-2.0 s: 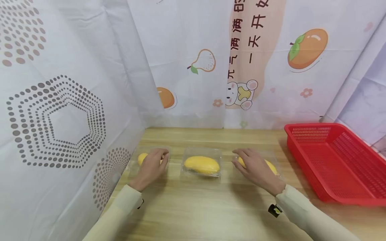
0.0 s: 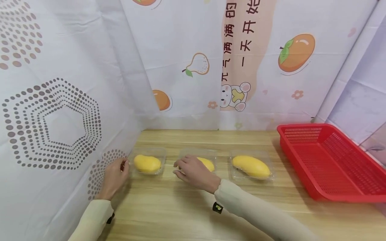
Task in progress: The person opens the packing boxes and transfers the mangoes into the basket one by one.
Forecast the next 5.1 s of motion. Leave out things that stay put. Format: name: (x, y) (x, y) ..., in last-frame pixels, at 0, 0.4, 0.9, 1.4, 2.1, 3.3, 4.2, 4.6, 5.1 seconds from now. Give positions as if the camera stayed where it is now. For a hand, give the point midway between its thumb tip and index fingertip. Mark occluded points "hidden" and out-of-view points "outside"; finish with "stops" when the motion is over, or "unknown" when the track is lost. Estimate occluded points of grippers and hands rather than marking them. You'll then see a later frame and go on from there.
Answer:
left hand: (124, 164) (119, 165) (118, 166) (117, 168) (121, 173) (125, 174) (125, 175) stops
right hand: (173, 171) (162, 174) (153, 175) (148, 177) (149, 180) (143, 175) (128, 175) (127, 175) (124, 176)

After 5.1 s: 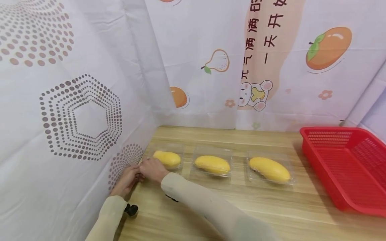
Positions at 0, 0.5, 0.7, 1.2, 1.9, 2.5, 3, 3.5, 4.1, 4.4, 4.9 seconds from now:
right hand: (142, 169) (143, 169) (143, 169) (143, 165) (151, 166) (164, 167) (166, 165) (166, 163) (165, 152) (167, 144) (175, 132)

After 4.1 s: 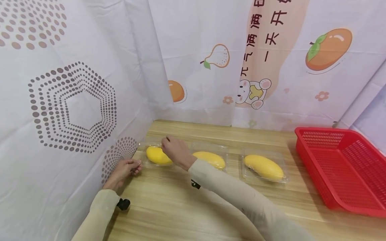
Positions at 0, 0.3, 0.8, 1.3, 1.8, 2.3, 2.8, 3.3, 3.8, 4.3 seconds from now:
right hand: (161, 147) (164, 140) (172, 127) (179, 124) (186, 127) (184, 136) (184, 143) (183, 145) (176, 145) (165, 156)

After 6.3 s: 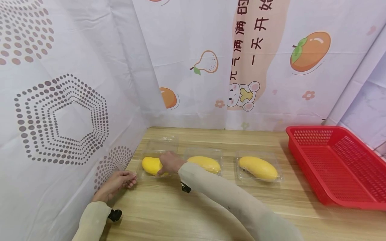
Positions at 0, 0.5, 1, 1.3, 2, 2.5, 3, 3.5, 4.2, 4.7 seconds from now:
yellow mango: (156, 166) (156, 166) (154, 163) (153, 161) (156, 155) (159, 151) (163, 150) (168, 149) (174, 149) (179, 147)
right hand: (158, 174) (158, 174) (158, 170) (157, 167) (162, 160) (164, 155) (168, 153) (174, 153) (180, 152) (185, 150)

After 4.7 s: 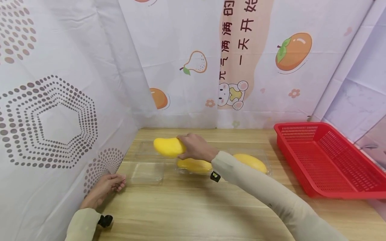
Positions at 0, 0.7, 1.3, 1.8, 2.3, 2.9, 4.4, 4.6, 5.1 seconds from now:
yellow mango: (170, 147) (177, 145) (182, 144) (190, 144) (197, 143) (202, 142) (221, 139) (224, 139) (230, 137)
right hand: (176, 149) (182, 147) (188, 147) (195, 147) (202, 145) (207, 144) (226, 143) (229, 142) (235, 141)

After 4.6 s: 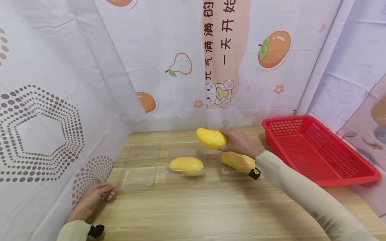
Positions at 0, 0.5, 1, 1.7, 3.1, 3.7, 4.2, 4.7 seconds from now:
yellow mango: (212, 139) (218, 136) (226, 134) (238, 133) (272, 134) (285, 134) (293, 141) (296, 149)
right hand: (217, 141) (223, 139) (231, 138) (242, 137) (278, 139) (292, 140) (298, 146) (301, 154)

